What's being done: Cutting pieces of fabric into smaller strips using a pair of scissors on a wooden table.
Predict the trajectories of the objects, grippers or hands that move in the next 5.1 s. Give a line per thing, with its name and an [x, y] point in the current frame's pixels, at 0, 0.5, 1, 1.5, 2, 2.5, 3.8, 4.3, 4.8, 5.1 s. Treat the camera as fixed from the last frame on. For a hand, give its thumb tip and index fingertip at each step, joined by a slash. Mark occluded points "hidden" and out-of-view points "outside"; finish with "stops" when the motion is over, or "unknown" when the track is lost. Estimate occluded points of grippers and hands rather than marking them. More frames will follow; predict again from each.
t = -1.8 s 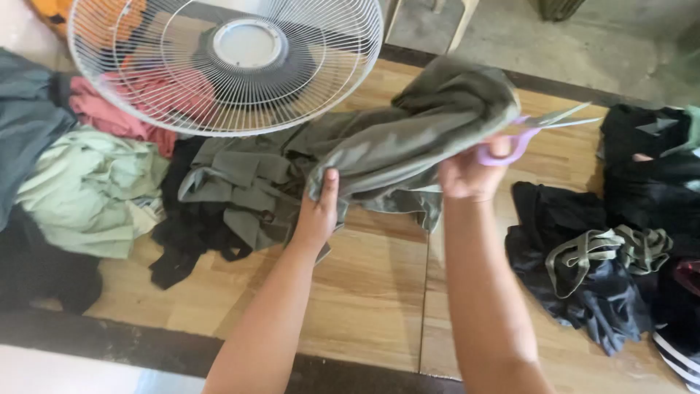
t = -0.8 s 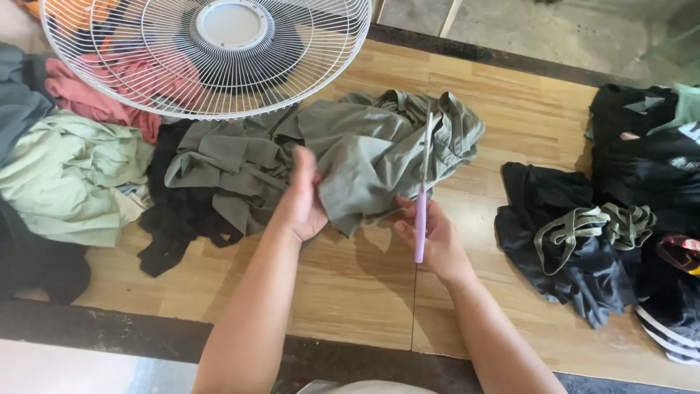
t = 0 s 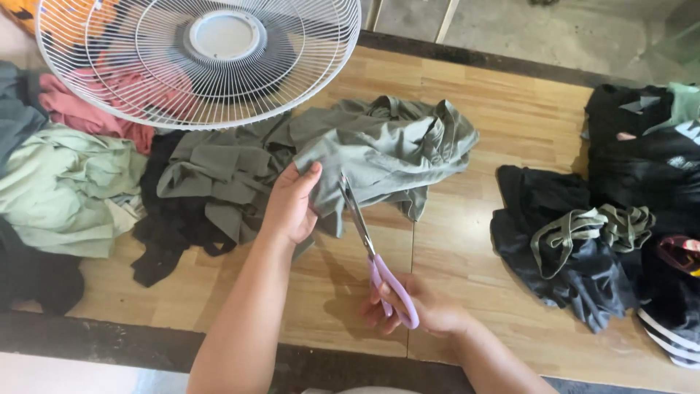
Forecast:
purple-handled scissors: [374, 258] [382, 245] [383, 234] [382, 234] [381, 240] [380, 241] [384, 240] [364, 275] [376, 267] [379, 255]
olive green garment: [383, 153] [389, 151] [387, 153] [388, 152] [386, 154] [385, 153] [386, 155] [374, 163] stops
left hand: [318, 165]/[325, 156] [347, 195]/[341, 157] [361, 215]/[354, 160] [361, 211]/[353, 158] [337, 182]/[331, 142] [340, 191]/[334, 148] [334, 181]/[339, 160] [321, 180]/[335, 170] [311, 173]/[339, 166] [331, 180]/[364, 168]
right hand: [385, 283]/[368, 290] [393, 267]/[382, 283] [393, 263]/[382, 278] [388, 264]/[386, 285] [385, 267]/[386, 287] [383, 269]/[387, 289] [386, 268]/[391, 292] [374, 308]/[380, 315] [380, 299]/[383, 313] [385, 290]/[371, 298]

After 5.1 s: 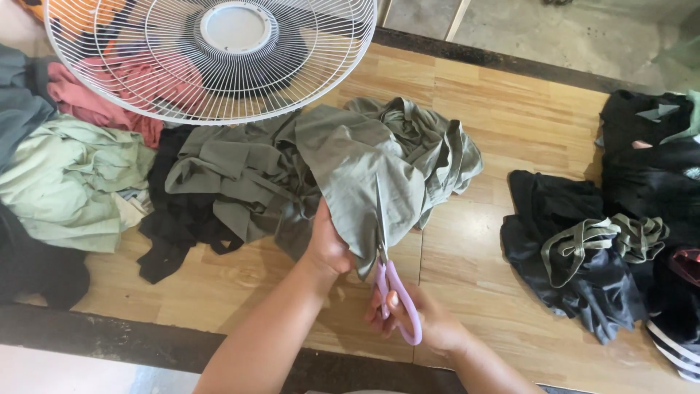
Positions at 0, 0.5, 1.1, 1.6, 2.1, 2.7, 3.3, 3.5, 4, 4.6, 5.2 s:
left hand: [337, 183]/[371, 172] [347, 195]/[360, 179] [313, 170]/[356, 166] [325, 181]/[348, 159] [324, 201]/[335, 159] [327, 200]/[337, 159] [329, 201]/[337, 158] [335, 212]/[343, 163] [344, 223]/[355, 173] [320, 168]/[337, 163] [362, 216]/[361, 170]
right hand: [389, 296]/[375, 304] [392, 288]/[376, 297] [399, 289]/[383, 300] [393, 293]/[377, 306] [389, 289]/[379, 306] [382, 294]/[374, 309] [373, 292]/[375, 311] [379, 290]/[377, 310] [386, 282]/[383, 300] [381, 292]/[382, 311] [385, 286]/[388, 305]

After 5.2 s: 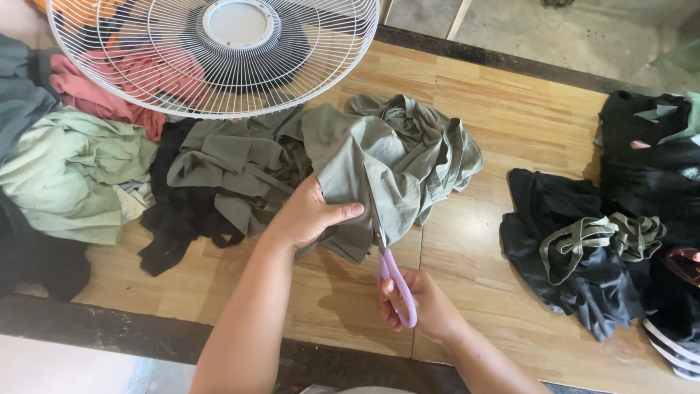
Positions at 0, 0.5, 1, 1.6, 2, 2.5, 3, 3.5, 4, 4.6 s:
purple-handled scissors: [384, 247] [388, 238] [383, 248] [386, 241] [384, 247] [384, 247] [385, 253] [388, 243] [392, 240] [375, 266]
left hand: [362, 210]/[362, 163] [368, 227]/[372, 177] [329, 164]/[344, 155] [372, 219]/[368, 177] [356, 190]/[353, 162] [340, 181]/[345, 163] [358, 203]/[358, 161] [372, 216]/[369, 169] [375, 222]/[366, 159] [297, 154]/[322, 151]
right hand: [385, 280]/[387, 300] [392, 271]/[387, 288] [383, 280]/[384, 297] [388, 271]/[387, 291] [385, 279]/[388, 299] [383, 281]/[386, 300] [388, 287]/[386, 302] [399, 279]/[377, 293] [395, 277]/[387, 296] [379, 301]/[384, 315]

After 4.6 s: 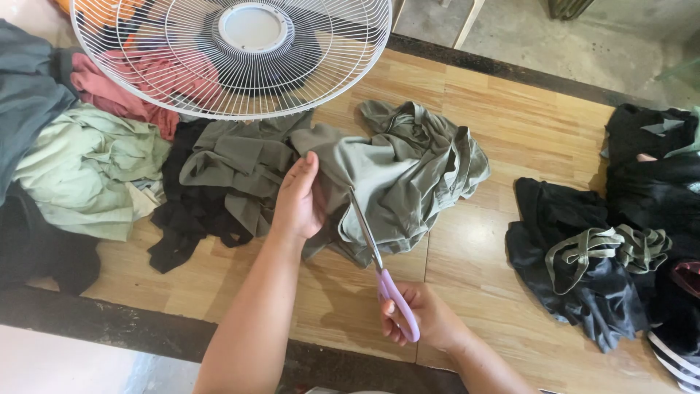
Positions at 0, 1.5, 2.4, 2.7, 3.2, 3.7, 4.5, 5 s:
purple-handled scissors: [381, 268] [384, 268] [388, 262] [402, 250] [392, 252] [388, 249] [391, 257] [371, 274]
left hand: [308, 155]/[332, 153] [307, 159]/[334, 137] [328, 175]/[360, 166] [355, 202]/[363, 158] [362, 222]/[367, 165] [363, 220]/[369, 165] [327, 159]/[354, 156] [337, 163]/[357, 158]
right hand: [384, 302]/[388, 317] [389, 300]/[387, 324] [397, 294]/[388, 313] [407, 283]/[394, 295] [398, 285]/[386, 298] [386, 282]/[384, 299] [388, 289]/[389, 304] [373, 308]/[378, 321]

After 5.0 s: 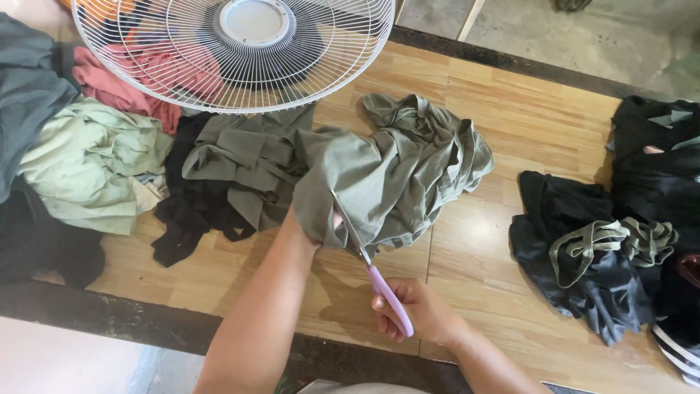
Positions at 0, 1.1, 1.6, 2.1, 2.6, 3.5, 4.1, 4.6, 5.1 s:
purple-handled scissors: [371, 266] [386, 243] [383, 247] stops
left hand: [336, 155]/[357, 149] [333, 163]/[370, 158] [315, 154]/[358, 148] [294, 146]/[364, 154] [300, 155]/[367, 165] [310, 150]/[326, 144] [334, 181]/[336, 148] [338, 176]/[339, 143] [351, 186]/[346, 144]
right hand: [374, 300]/[379, 313] [392, 275]/[382, 292] [384, 276]/[387, 295] [381, 284]/[385, 299] [388, 284]/[382, 301] [380, 286]/[386, 301] [380, 285]/[387, 306] [390, 281]/[388, 299] [388, 282]/[387, 297]

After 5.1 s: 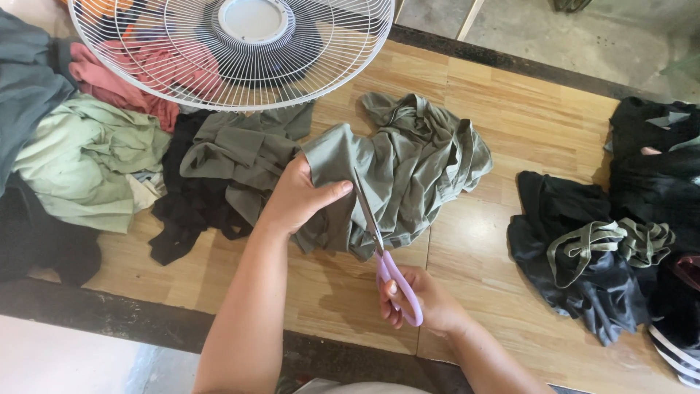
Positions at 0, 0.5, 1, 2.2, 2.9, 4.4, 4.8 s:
purple-handled scissors: [383, 252] [383, 253] [384, 251] [388, 252] [393, 252] [395, 251] [433, 209]
left hand: [351, 186]/[347, 144] [351, 191]/[347, 151] [357, 199]/[353, 153] [360, 191]/[358, 166] [375, 226]/[379, 170] [377, 212]/[365, 139] [353, 195]/[326, 155]
right hand: [388, 282]/[387, 298] [386, 286]/[386, 298] [381, 284]/[383, 298] [390, 284]/[387, 300] [391, 280]/[387, 294] [392, 282]/[387, 297] [412, 251]/[408, 249]

